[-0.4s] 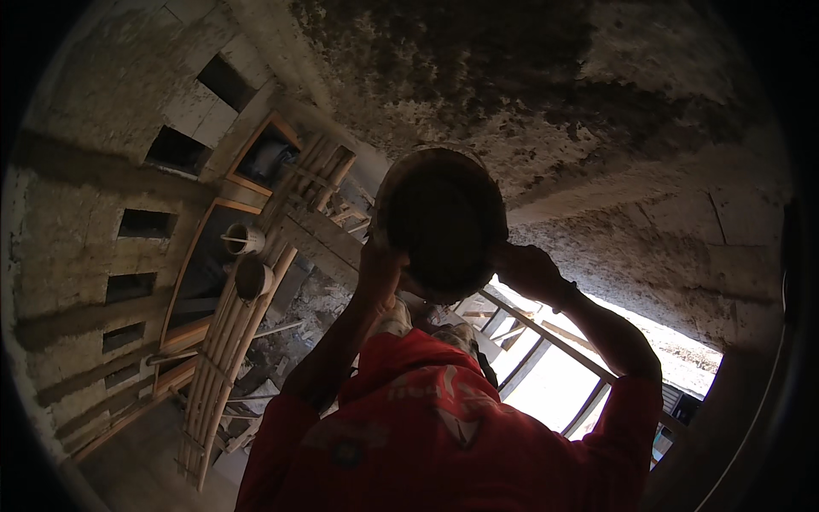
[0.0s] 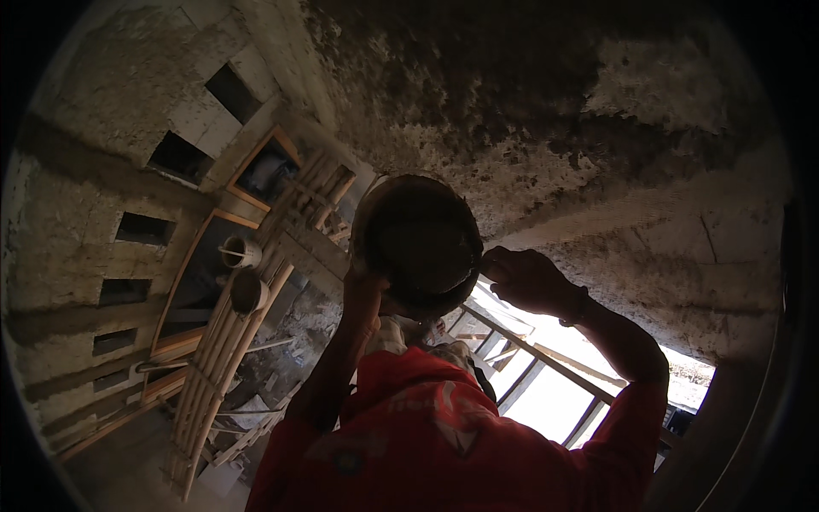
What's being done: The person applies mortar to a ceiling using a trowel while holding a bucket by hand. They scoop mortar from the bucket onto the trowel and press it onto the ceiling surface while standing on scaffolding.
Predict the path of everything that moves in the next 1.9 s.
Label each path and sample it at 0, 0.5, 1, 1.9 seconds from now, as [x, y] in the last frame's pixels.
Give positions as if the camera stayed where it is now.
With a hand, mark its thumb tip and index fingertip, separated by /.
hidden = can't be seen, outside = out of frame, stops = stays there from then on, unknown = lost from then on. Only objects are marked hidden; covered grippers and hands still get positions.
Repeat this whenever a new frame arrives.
round mortar bucket: [416, 246] [388, 258] [432, 247] [447, 257]
mortar trowel: [438, 260] [515, 96] [468, 227] [529, 225]
left hand: [384, 280]/[379, 260] [344, 302]/[335, 277] [397, 281]/[392, 248] [409, 285]/[406, 260]
right hand: [499, 284]/[487, 268] [537, 121]/[531, 102] [521, 261]/[514, 248] [633, 268]/[628, 234]

